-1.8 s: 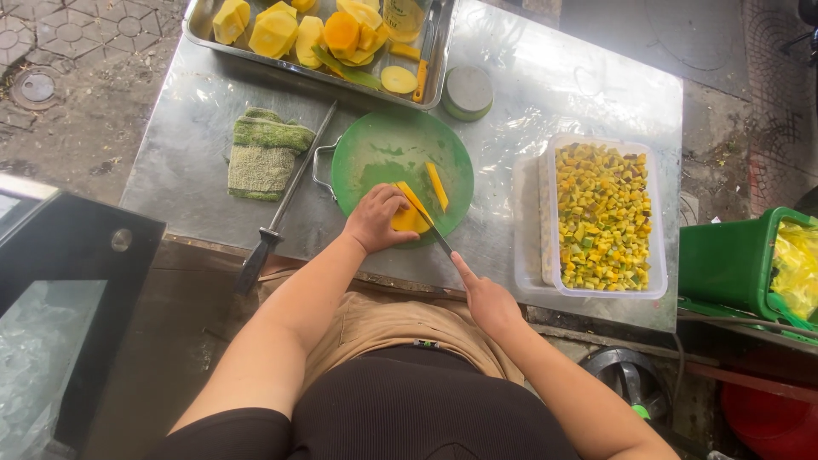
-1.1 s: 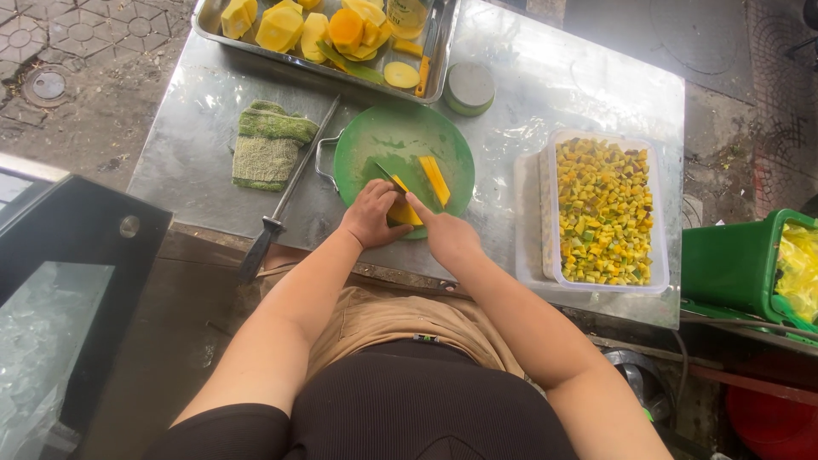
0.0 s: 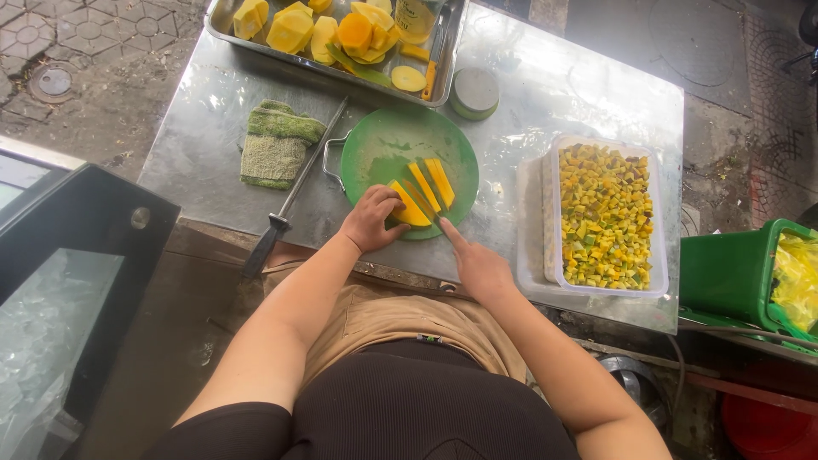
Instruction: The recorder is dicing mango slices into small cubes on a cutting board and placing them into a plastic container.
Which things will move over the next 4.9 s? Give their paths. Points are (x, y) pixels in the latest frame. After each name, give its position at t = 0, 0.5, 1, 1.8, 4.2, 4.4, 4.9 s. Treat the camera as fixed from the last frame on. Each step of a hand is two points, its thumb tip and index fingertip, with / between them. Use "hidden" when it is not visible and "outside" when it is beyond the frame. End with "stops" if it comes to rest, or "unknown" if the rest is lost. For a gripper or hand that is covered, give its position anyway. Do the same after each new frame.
black-handled kitchen knife: (442, 224) (427, 224) (463, 240) (406, 204) hidden hidden hidden
thick mango strip: hidden (408, 200) (427, 181) (442, 197) stops
flat mango strip: (424, 187) (424, 187) (437, 182) (450, 192) stops
left hand: (405, 227)/(400, 206) (404, 228)/(398, 208) (403, 228)/(399, 209) (400, 226)/(394, 212) outside unknown
right hand: (457, 254)/(447, 217) (452, 268)/(428, 219) (474, 270)/(469, 233) (438, 245)/(413, 203) (251, 173)/(232, 133) (108, 265)/(55, 213) outside

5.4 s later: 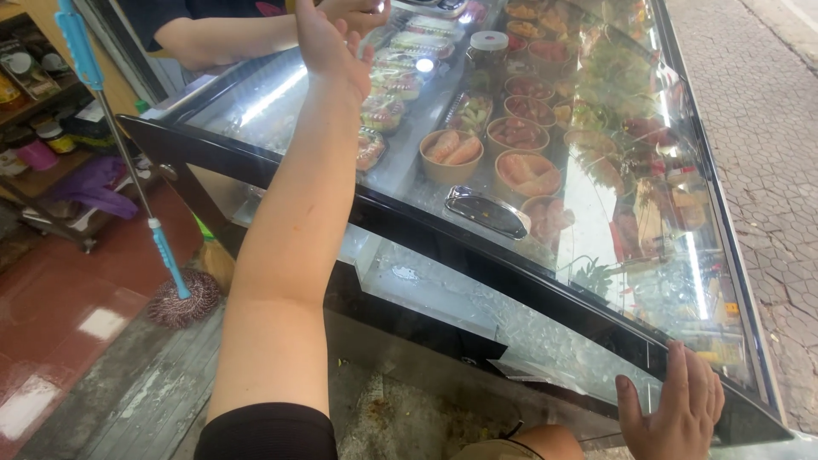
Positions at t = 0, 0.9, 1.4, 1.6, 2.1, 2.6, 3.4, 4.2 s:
left hand: outside/(318, 10) (568, 412)/(602, 359) outside outside outside outside outside outside

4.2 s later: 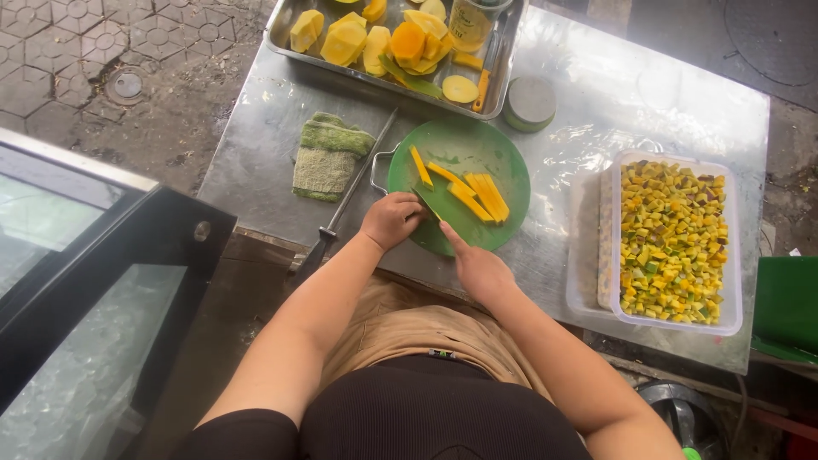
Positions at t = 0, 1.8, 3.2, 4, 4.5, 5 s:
black-handled kitchen knife: (441, 222) (503, 227) (454, 232) (483, 252) (483, 262) (515, 275)
broad mango slice: (421, 210) (466, 217) (430, 207) (422, 215) (428, 206) (432, 197)
left hand: (420, 216)/(420, 213) (454, 227)/(462, 218) (429, 217)/(429, 212) (419, 224)/(420, 201) (428, 218)/(424, 193) (433, 194)/(438, 185)
right hand: (460, 255)/(446, 218) (505, 247)/(505, 222) (475, 274)/(460, 231) (484, 267)/(486, 230) (484, 276)/(490, 242) (515, 293)/(524, 260)

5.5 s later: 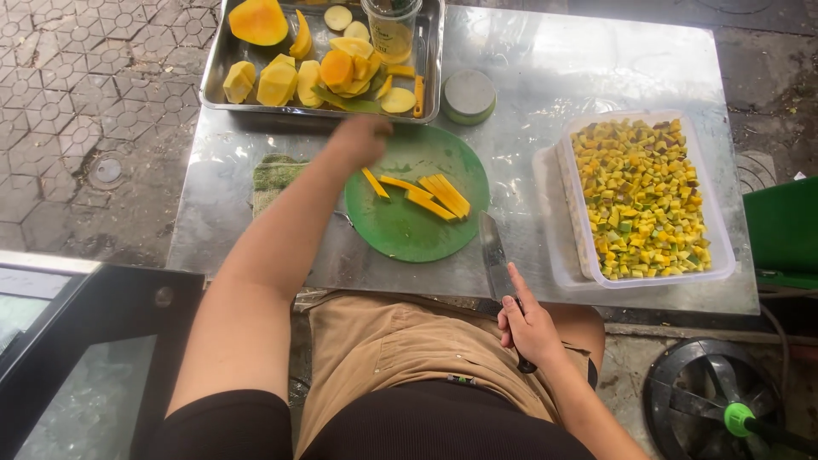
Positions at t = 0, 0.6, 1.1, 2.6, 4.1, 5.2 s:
black-handled kitchen knife: (501, 281) (436, 257) (417, 250) (420, 268) (529, 287) (525, 238)
short mango strip: (374, 183) (393, 238) (389, 243) (396, 231) hidden hidden
long thin mango strip: (403, 185) (403, 185) (403, 185) (403, 185) (395, 203) (417, 207)
left hand: (375, 142)/(383, 129) (393, 244)/(393, 233) (384, 255)/(380, 239) (394, 244)/(390, 216) (380, 210)/(385, 187) (405, 230)/(409, 214)
right hand: (505, 302)/(511, 267) (453, 291)/(444, 252) (441, 281)/(429, 243) (427, 275)/(423, 245) (541, 282)/(542, 261) (532, 241)/(538, 223)

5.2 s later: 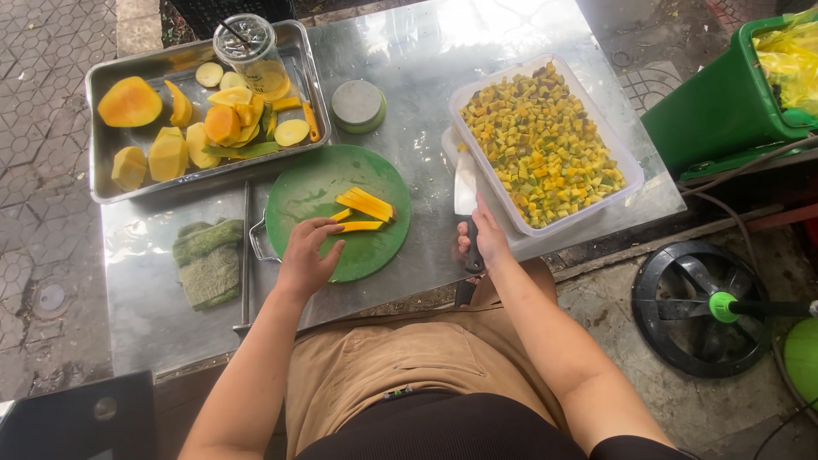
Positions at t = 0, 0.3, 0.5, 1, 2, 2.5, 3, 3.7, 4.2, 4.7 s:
black-handled kitchen knife: (468, 211) (462, 212) (453, 215) (439, 214) (495, 236) (505, 244) (404, 270) (359, 237) (351, 243) (349, 257)
long thin mango strip: (332, 220) (319, 228) (319, 228) (319, 228) (319, 228) (305, 228) (292, 228) (307, 249) (310, 258) (316, 254)
left hand: (342, 244)/(340, 227) (395, 213)/(396, 192) (427, 174)/(425, 154) (429, 161)/(432, 148) (444, 161)/(427, 132) (355, 193)/(343, 164) (292, 233)/(292, 221) (318, 264)/(319, 247) (318, 271)/(312, 254) (320, 272)/(312, 262)
right hand: (474, 211)/(477, 192) (471, 207)/(475, 191) (462, 209)/(466, 192) (445, 212)/(450, 194) (506, 240)/(512, 215) (510, 254)/(508, 234) (423, 289)/(411, 258) (387, 262)/(361, 232) (380, 269)/(354, 237) (381, 282)/(354, 253)

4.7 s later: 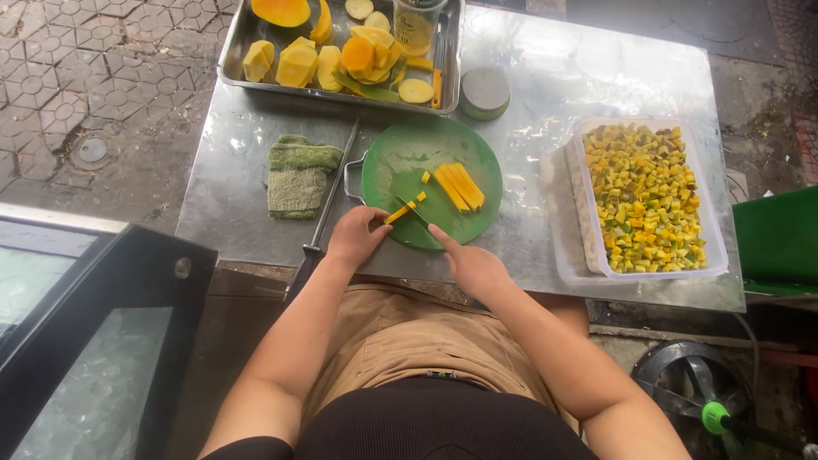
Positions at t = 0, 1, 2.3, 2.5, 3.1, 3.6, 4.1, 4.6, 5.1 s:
black-handled kitchen knife: (428, 226) (458, 207) (447, 249) (502, 232) (629, 276) (527, 253) (504, 270) (471, 250) (454, 230)
thick mango strip: (450, 190) (450, 190) (450, 190) (450, 190) (450, 190) (450, 190) (446, 207) (424, 215) (419, 219)
left hand: (388, 231)/(384, 218) (392, 212)/(390, 201) (440, 189)/(444, 172) (508, 169)/(516, 157) (532, 154)/(535, 146) (415, 188)/(425, 159) (419, 215)/(420, 187) (397, 229)/(397, 216) (397, 234)/(395, 223)
right hand: (449, 260)/(434, 225) (467, 238)/(457, 202) (446, 244)/(445, 216) (501, 239)/(506, 212) (626, 291)/(650, 271) (526, 271)/(545, 238) (500, 288)/(512, 253) (480, 278)/(478, 242) (466, 268)/(459, 230)

